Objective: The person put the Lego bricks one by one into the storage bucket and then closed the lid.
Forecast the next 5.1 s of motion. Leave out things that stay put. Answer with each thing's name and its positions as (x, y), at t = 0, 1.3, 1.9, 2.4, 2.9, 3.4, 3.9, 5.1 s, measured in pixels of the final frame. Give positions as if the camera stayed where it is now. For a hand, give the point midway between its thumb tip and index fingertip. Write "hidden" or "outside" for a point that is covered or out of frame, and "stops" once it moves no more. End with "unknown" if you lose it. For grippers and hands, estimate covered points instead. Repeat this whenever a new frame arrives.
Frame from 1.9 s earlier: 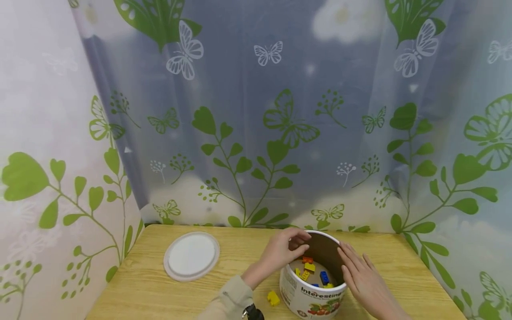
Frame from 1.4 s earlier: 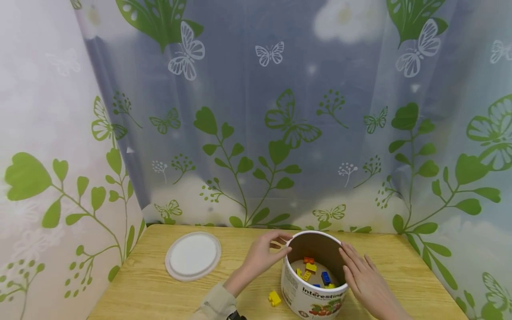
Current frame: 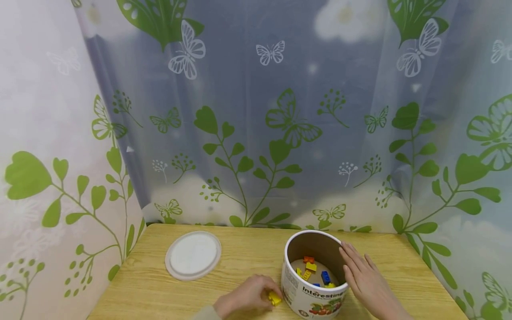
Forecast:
yellow Lego brick: (274, 298) (270, 251) (291, 242) (313, 248) (319, 256) (322, 279) stops
left hand: (276, 296) (274, 247) (294, 238) (316, 245) (320, 252) (321, 245) (312, 239) (250, 230)
right hand: (335, 252) (336, 252) (335, 252) (336, 252) (335, 252) (335, 252) (335, 252) (285, 235)

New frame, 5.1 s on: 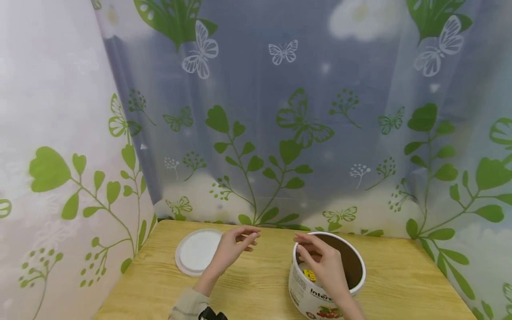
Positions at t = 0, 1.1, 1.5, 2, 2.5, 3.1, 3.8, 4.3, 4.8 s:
round white bucket lid: (201, 252) (201, 252) (203, 251) (210, 254) (221, 263) (224, 269) (227, 248) (233, 239) (249, 235)
left hand: (259, 229) (179, 241) (179, 247) (188, 249) (198, 252) (201, 256) (203, 235) (205, 227) (219, 221)
right hand: (294, 236) (252, 243) (251, 249) (252, 252) (254, 256) (253, 262) (257, 243) (264, 232) (280, 228)

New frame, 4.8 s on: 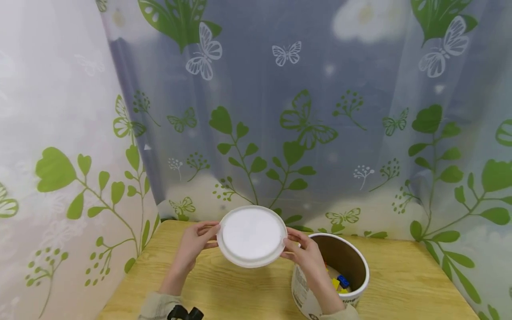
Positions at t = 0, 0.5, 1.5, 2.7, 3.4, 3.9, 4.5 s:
round white bucket lid: (252, 236) (278, 236) (299, 242) (297, 242) (322, 248) (332, 259) (333, 263)
left hand: (222, 221) (247, 219) (264, 227) (264, 223) (288, 228) (297, 238) (298, 242)
right hand: (283, 229) (310, 228) (329, 237) (328, 235) (353, 242) (361, 256) (362, 260)

